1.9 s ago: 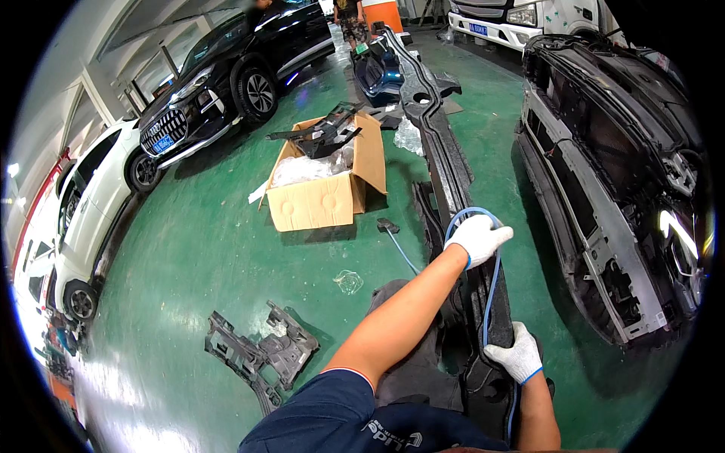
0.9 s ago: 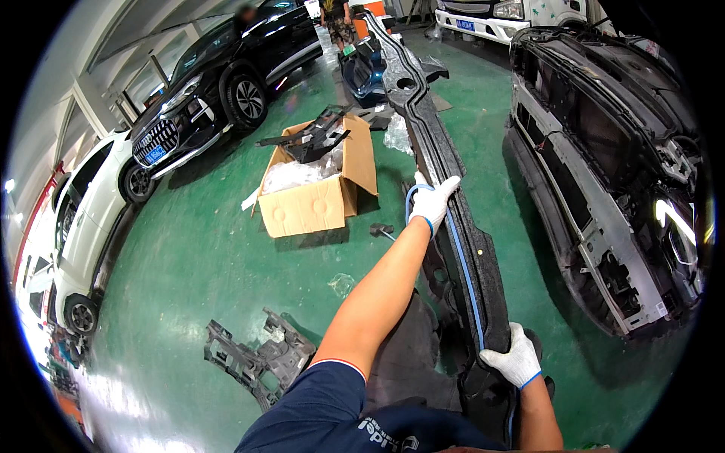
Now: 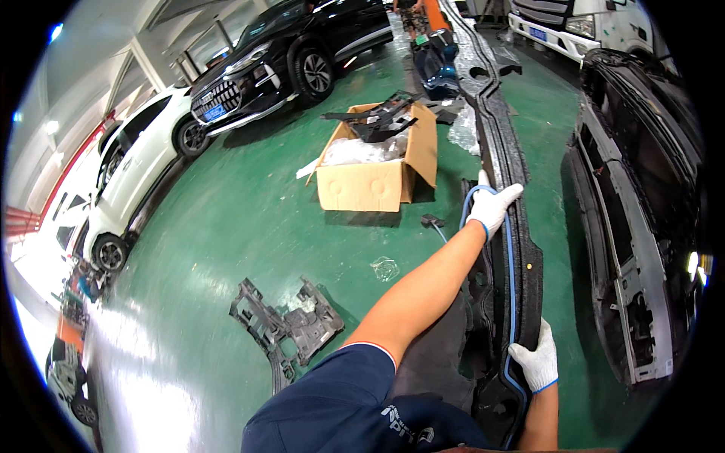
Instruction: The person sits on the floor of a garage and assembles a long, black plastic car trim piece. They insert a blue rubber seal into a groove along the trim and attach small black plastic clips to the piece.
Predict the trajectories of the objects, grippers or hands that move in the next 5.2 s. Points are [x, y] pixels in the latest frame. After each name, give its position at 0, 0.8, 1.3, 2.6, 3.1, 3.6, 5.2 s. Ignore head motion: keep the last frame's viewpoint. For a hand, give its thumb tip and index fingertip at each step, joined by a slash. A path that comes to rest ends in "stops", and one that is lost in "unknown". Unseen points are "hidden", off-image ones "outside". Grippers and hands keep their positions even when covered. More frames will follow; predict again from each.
long black trim piece: [515, 238] [514, 240] [510, 240] [513, 236] [514, 235] [509, 241] [496, 261]
blue rubber seal tube: [511, 266] [509, 271] [507, 274] [505, 275] [506, 275] [505, 271] [486, 284]
left hand: [515, 189]/[486, 172] [513, 191]/[487, 176] [509, 190]/[488, 177] [511, 192]/[492, 179] [513, 191]/[494, 180] [492, 172]/[493, 170] [474, 173]/[467, 175]
right hand: [510, 348]/[534, 314] [506, 353]/[539, 313] [505, 349]/[538, 313] [501, 359]/[540, 316] [501, 361]/[537, 318] [501, 358]/[531, 326] [500, 386]/[529, 345]

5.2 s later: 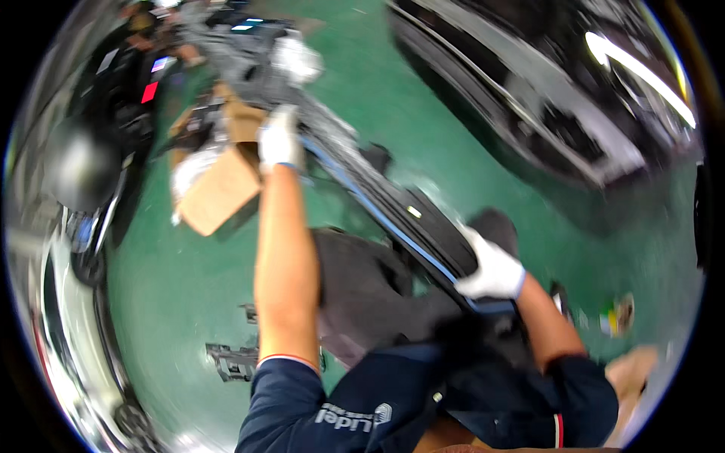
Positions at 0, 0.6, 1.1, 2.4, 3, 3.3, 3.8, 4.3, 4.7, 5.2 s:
long black trim piece: [368, 181] [401, 209] [392, 200] [384, 178] [380, 173] [378, 175] [365, 184] [366, 172] [387, 150] [390, 152]
blue rubber seal tube: [374, 210] [417, 206] [409, 203] [405, 176] [388, 183] [388, 179] [374, 194] [363, 164] [400, 176] [461, 227]
dark grey plastic bracket: [236, 360] [236, 360] [236, 360] [236, 360] [236, 360] [236, 360] [236, 360] [236, 360] [236, 360] [259, 358]
left hand: [293, 113]/[292, 117] [305, 105]/[315, 111] [302, 109]/[312, 114] [330, 110]/[344, 126] [309, 112]/[328, 126] [308, 117]/[327, 130] [286, 123]/[270, 128] [309, 120]/[276, 132] [283, 270]/[277, 278] [304, 305]/[293, 310]
right hand: [461, 294]/[463, 234] [456, 297]/[458, 239] [455, 296]/[460, 233] [463, 286]/[460, 229] [467, 272]/[458, 233] [462, 269]/[454, 238] [474, 278]/[458, 250] [461, 249]/[443, 219] [478, 238]/[462, 213] [495, 250]/[480, 217]

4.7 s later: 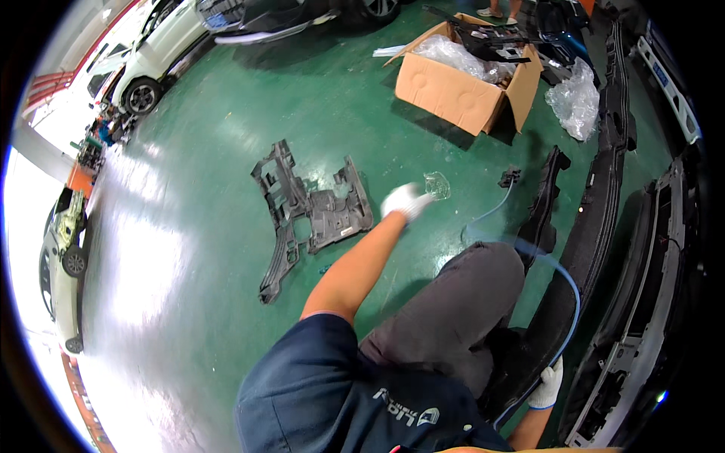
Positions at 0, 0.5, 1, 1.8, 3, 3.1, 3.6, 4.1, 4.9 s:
long black trim piece: [583, 255] [576, 255] [592, 251] [587, 240] [607, 244] [605, 244] [579, 232] [571, 226] [570, 220]
blue rubber seal tube: [566, 275] [537, 345] [536, 345] [539, 353] [577, 325] [576, 327] [562, 303] [572, 263] [580, 247]
dark grey plastic bracket: [308, 210] [319, 206] [314, 203] [334, 207] [411, 197] stops
left hand: [434, 196]/[416, 190] [389, 224]/[375, 213] [390, 228]/[374, 218] [411, 212]/[391, 209] [587, 301]/[577, 261] [581, 305]/[573, 259] [567, 286]/[573, 273] [583, 216]/[549, 180] [588, 205]/[552, 177]
right hand: [542, 366]/[549, 340] [531, 383]/[547, 356] [530, 385]/[542, 360] [533, 385]/[542, 364] [572, 333]/[588, 303] [569, 335]/[582, 307] [527, 362]/[546, 331] [530, 362]/[549, 329] [547, 320]/[557, 295]

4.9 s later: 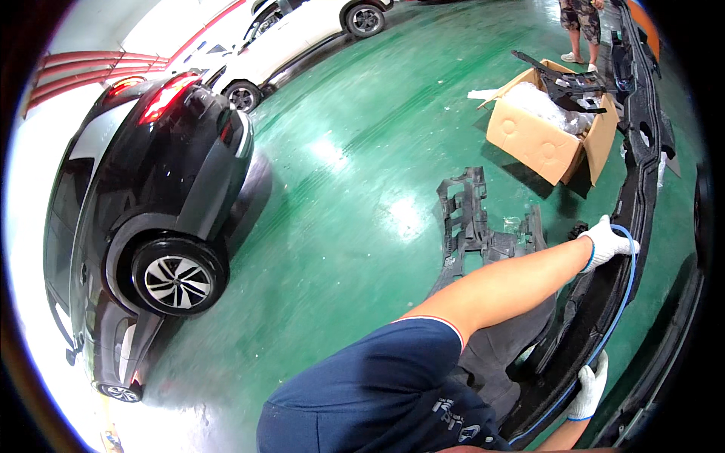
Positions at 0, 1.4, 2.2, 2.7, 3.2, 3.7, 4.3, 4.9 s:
long black trim piece: [621, 266] [608, 234] [594, 269] [587, 293] [594, 294] [599, 303] [595, 299] [588, 300]
blue rubber seal tube: [626, 294] [621, 234] [585, 282] [570, 299] [584, 299] [595, 311] [593, 303] [587, 308]
left hand: [636, 249]/[609, 223] [613, 220]/[578, 190] [588, 201]/[573, 158] [596, 186]/[571, 140] [615, 203]/[590, 138] [632, 218]/[609, 148] [620, 228]/[606, 151] [612, 212]/[609, 152]
right hand: [584, 367]/[599, 345] [610, 283]/[590, 279] [576, 320]/[573, 313] [554, 349]/[565, 346] [576, 327]/[599, 318] [611, 274]/[610, 277] [605, 263]/[605, 253] [599, 270]/[611, 264]

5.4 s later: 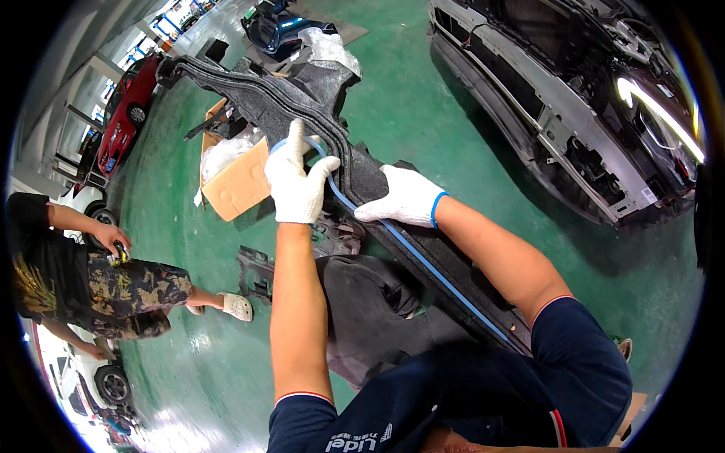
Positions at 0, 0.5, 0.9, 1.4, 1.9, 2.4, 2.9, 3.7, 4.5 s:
long black trim piece: [368, 198] [367, 180] [340, 152] [379, 212] [371, 207] [374, 206] [379, 213] [369, 214] [372, 212]
blue rubber seal tube: [385, 224] [384, 204] [381, 193] [376, 216] [365, 219] [370, 218] [370, 231] [386, 229] [391, 221]
left hand: [331, 164]/[299, 121] [358, 158]/[324, 122] [344, 146]/[308, 111] [342, 157]/[330, 126] [338, 162]/[311, 124] [324, 149]/[302, 125] [326, 156]/[284, 134] [315, 153]/[259, 157] [320, 154]/[254, 156]
right hand: [357, 216]/[385, 180] [373, 201]/[382, 152] [351, 178]/[360, 152] [353, 195]/[368, 163] [343, 177]/[356, 160] [351, 174]/[358, 170] [362, 192]/[370, 193] [377, 200]/[387, 191] [353, 170]/[392, 119]

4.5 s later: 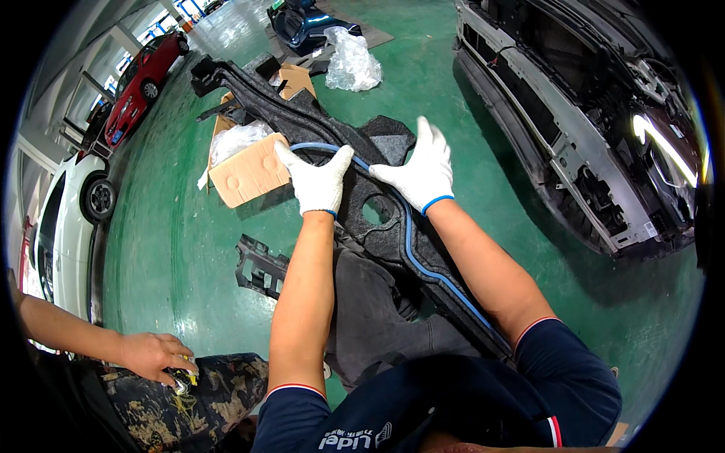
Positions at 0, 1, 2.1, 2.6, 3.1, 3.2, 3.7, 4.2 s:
long black trim piece: [391, 215] [385, 214] [380, 228] [381, 232] [396, 235] [396, 234] [392, 228] [398, 232]
blue rubber seal tube: [409, 226] [418, 222] [401, 225] [404, 228] [412, 232] [414, 232] [414, 224] [428, 230]
small black plastic end clip: hidden hidden [231, 190] [224, 182] [238, 177] [243, 173] [228, 161] [244, 168]
left hand: [348, 149]/[278, 141] [295, 147]/[263, 142] [291, 145]/[237, 138] [286, 146]/[228, 134] [304, 146]/[243, 132] [307, 144]/[249, 128] [282, 147]/[274, 130] [283, 136]/[275, 119]
right hand: [378, 170]/[422, 126] [376, 182]/[369, 141] [364, 194]/[384, 175] [364, 192]/[372, 163] [338, 174]/[348, 149] [333, 169]/[345, 142] [341, 166]/[355, 143] [362, 194]/[374, 155]

